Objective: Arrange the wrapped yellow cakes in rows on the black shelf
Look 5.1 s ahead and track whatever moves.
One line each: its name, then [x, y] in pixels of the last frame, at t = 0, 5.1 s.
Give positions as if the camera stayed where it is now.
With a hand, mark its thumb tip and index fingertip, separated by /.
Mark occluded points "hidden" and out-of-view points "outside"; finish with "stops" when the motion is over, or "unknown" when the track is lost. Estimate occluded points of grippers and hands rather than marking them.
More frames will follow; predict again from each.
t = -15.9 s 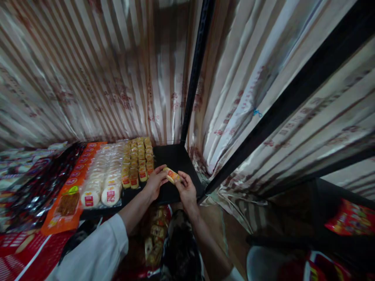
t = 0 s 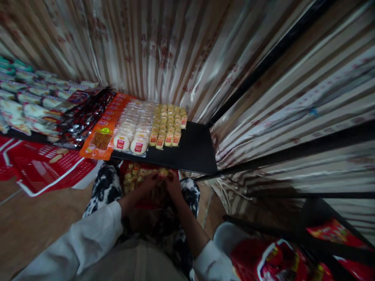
wrapped yellow cake: [163, 173] [184, 126]

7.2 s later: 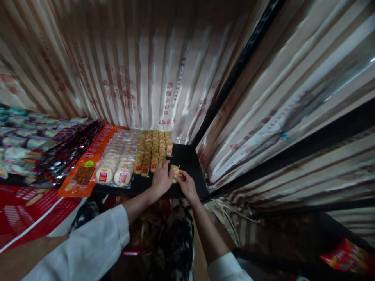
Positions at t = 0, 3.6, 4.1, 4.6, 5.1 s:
wrapped yellow cake: [174, 172] [169, 153] stops
wrapped yellow cake: hidden hidden hidden [152, 207] [173, 179]
right hand: [174, 176]/[174, 172] [152, 199]/[149, 197] [152, 206]/[151, 199] unknown

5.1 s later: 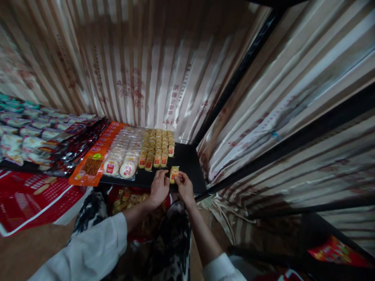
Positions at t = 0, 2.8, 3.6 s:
wrapped yellow cake: [174, 174] [173, 156] [173, 156]
left hand: [167, 178]/[169, 172] [142, 200]/[144, 200] [144, 196]/[147, 192]
right hand: [176, 177]/[176, 173] [147, 200]/[144, 197] [151, 198]/[149, 196]

